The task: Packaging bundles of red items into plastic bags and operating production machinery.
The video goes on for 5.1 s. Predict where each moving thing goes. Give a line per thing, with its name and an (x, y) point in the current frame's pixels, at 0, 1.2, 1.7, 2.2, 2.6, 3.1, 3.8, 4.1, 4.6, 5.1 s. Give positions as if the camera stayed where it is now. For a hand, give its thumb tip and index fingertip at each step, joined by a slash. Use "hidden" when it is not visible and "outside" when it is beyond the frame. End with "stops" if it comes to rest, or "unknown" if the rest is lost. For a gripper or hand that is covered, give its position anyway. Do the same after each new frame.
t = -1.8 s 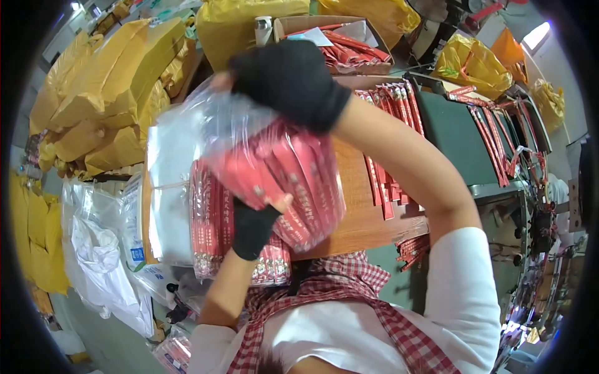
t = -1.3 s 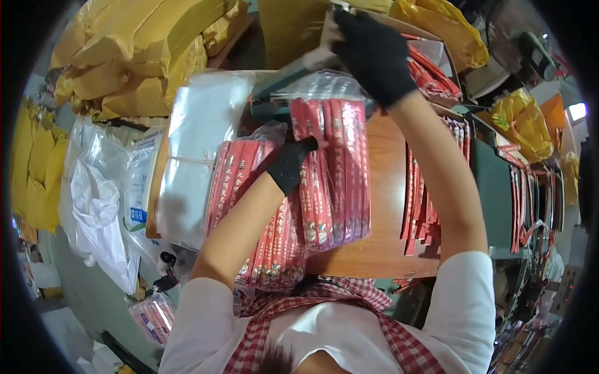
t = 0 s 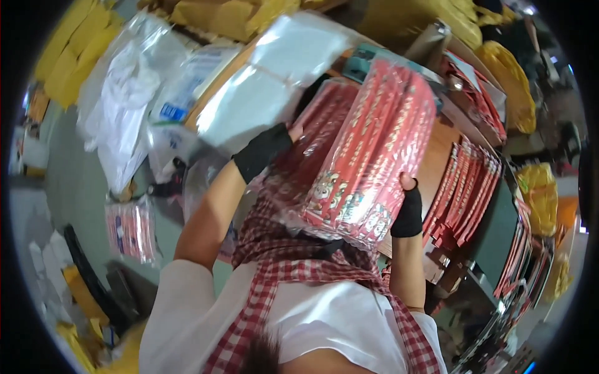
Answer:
bagged bundle of red packets: (374, 150) (334, 164) (343, 177) stops
bagged bundle of red packets: (309, 140) (315, 174) (305, 169) stops
bagged bundle of red packets: hidden hidden (436, 205) (376, 191) stops
large translucent plastic bag: (206, 192) (206, 192) (221, 213) (213, 225) (198, 225) (165, 231) (178, 225) (207, 229) (209, 217) (205, 212)
left hand: (301, 133)/(295, 129) (327, 174)/(301, 140) (229, 157)/(224, 142) (178, 218)/(181, 209) (147, 250)/(145, 249) (119, 280)/(117, 260) (138, 261)/(131, 244) (174, 255)/(164, 234) (186, 271)/(183, 242) (167, 250)/(154, 224)
right hand: (406, 176)/(386, 157) (397, 161)/(381, 149) (441, 196)/(447, 197) (222, 208)/(209, 192) (202, 190)/(195, 185) (138, 215)/(137, 210) (200, 186)/(197, 182) (236, 223)/(234, 218) (188, 170)/(189, 166) (288, 195)/(283, 182)

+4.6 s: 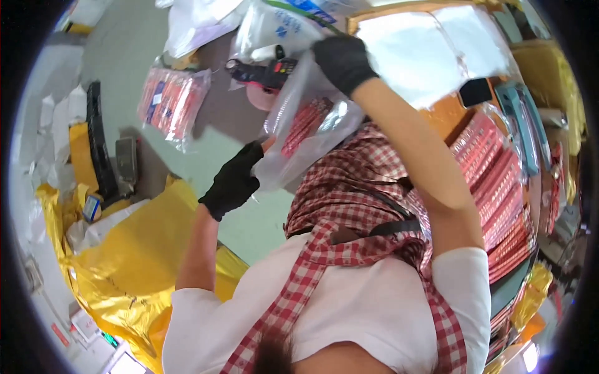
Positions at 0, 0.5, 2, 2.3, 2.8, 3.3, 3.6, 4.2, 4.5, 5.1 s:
bagged bundle of red packets: (492, 178) (492, 178) (492, 178) (492, 178) (492, 178) (492, 178) (492, 178) (492, 178) (447, 150) (436, 91)
bagged bundle of red packets: (471, 150) (471, 150) (280, 64) (293, 129) hidden hidden hidden hidden hidden hidden
bagged bundle of red packets: (504, 208) (504, 208) (504, 208) (504, 208) (477, 199) (478, 195) (465, 117) (302, 116) hidden hidden
large translucent plastic bag: (304, 126) (295, 117) (294, 157) (290, 121) (298, 120) (304, 124) (305, 131) (303, 113) (311, 114) (310, 117)
left hand: (248, 176)/(265, 141) (231, 139)/(230, 102) (242, 147)/(242, 122) (234, 155)/(227, 115) (241, 148)/(235, 107) (245, 142)/(251, 104) (251, 140)/(250, 102) (242, 148)/(241, 100) (256, 139)/(256, 92) (260, 141)/(259, 98)
right hand: (318, 64)/(318, 60) (427, 162)/(433, 148) (320, 139)/(322, 107) (307, 126)/(299, 115) (493, 166)/(505, 164) (486, 211)/(484, 198) (446, 165)/(460, 129) (308, 103)/(303, 91) (459, 130)/(482, 132) (430, 141)/(466, 107)

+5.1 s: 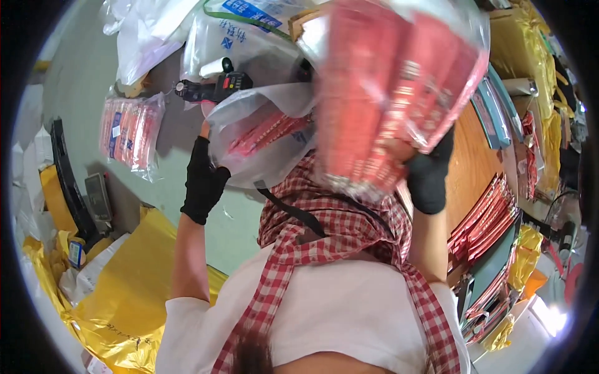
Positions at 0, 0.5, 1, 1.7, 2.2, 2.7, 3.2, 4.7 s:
bagged bundle of red packets: (388, 93) (266, 140) hidden hidden hidden hidden hidden hidden
large translucent plastic bag: (262, 136) (254, 134) (231, 117) (284, 99) stops
bunch of long red packets: (484, 223) (484, 223) (484, 223) (484, 223) (488, 216) (486, 206) (486, 203) (479, 192)
left hand: (218, 169)/(208, 126) (201, 174)/(188, 135) (161, 169)/(152, 135) (315, 103)/(299, 66) (477, 206)/(482, 174) (497, 195)/(488, 161) (495, 183)/(483, 157) (470, 155)/(467, 156)
right hand: (389, 143)/(424, 98) (265, 144)/(254, 131) (305, 111)/(308, 110) (441, 191)/(457, 192) (450, 248)/(449, 245) (498, 212)/(479, 216) (503, 210)/(497, 211) (484, 182)/(471, 165)

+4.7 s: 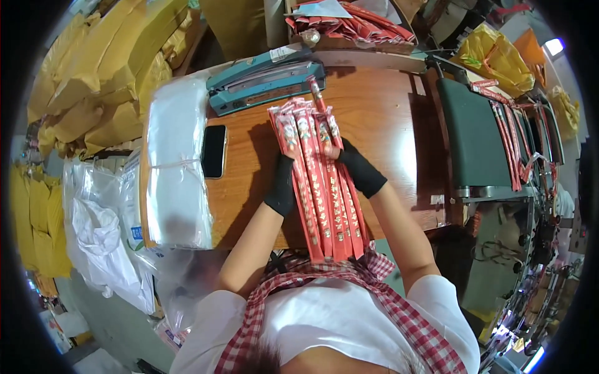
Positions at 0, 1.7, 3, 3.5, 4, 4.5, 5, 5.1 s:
bunch of long red packets: (320, 178) (288, 109) (239, 246) (252, 236) (251, 231) (222, 235) (251, 229) (253, 230)
clear plastic sleeve bag: hidden hidden hidden (188, 215) (182, 213) (169, 188) (180, 189) (182, 191)
left hand: (294, 149)/(306, 142) (255, 129)/(290, 103) (214, 193)/(232, 169) (183, 222)/(181, 220) (177, 221)/(178, 221) (163, 201)/(173, 199) (159, 199)/(169, 201) (165, 187)/(168, 190)
right hand: (331, 145)/(315, 143) (300, 209)/(319, 53) (210, 169)/(212, 178) (230, 156)/(226, 164) (223, 155)/(219, 159) (203, 174)/(202, 179) (230, 158)/(227, 166) (235, 157)/(230, 165)

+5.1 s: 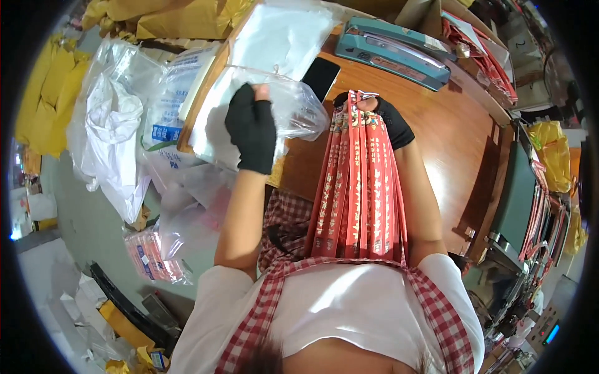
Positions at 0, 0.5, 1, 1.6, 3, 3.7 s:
bunch of long red packets: (358, 182) (371, 204) (366, 197) (356, 169) (357, 195) (379, 124)
clear plastic sleeve bag: (285, 105) (358, 84) (366, 127) (361, 118) (324, 227) (381, 113)
left hand: (268, 90)/(266, 95) (418, 148)/(418, 147) (355, 170)/(349, 171) (327, 158)/(329, 143) (337, 197)/(343, 170) (387, 78)/(391, 81)
right hand: (362, 104)/(345, 107) (407, 119)/(386, 65) (396, 158)/(379, 148) (390, 173)/(396, 160) (454, 216)/(471, 217) (449, 24)/(452, 14)

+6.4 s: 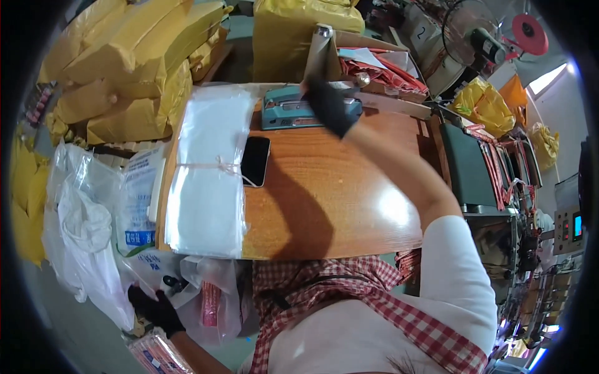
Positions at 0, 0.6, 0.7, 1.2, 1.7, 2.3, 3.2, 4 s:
white and blue paper slips: (360, 58) (344, 52) (349, 52) (357, 81) (348, 113) (385, 152) (380, 158) (377, 157)
left hand: (156, 290)/(135, 283) (286, 180)/(280, 165) (316, 180)/(315, 165) (326, 97)/(334, 98) (356, 117)/(354, 113) (381, 159)/(378, 146) (365, 165)/(365, 153) (381, 178)/(376, 157)
right hand: (303, 96)/(303, 91) (349, 50)/(348, 46) (356, 54)/(355, 50) (376, 120)/(371, 114) (400, 130)/(387, 123) (394, 144)/(404, 122) (395, 163)/(397, 147) (386, 168)/(388, 148)

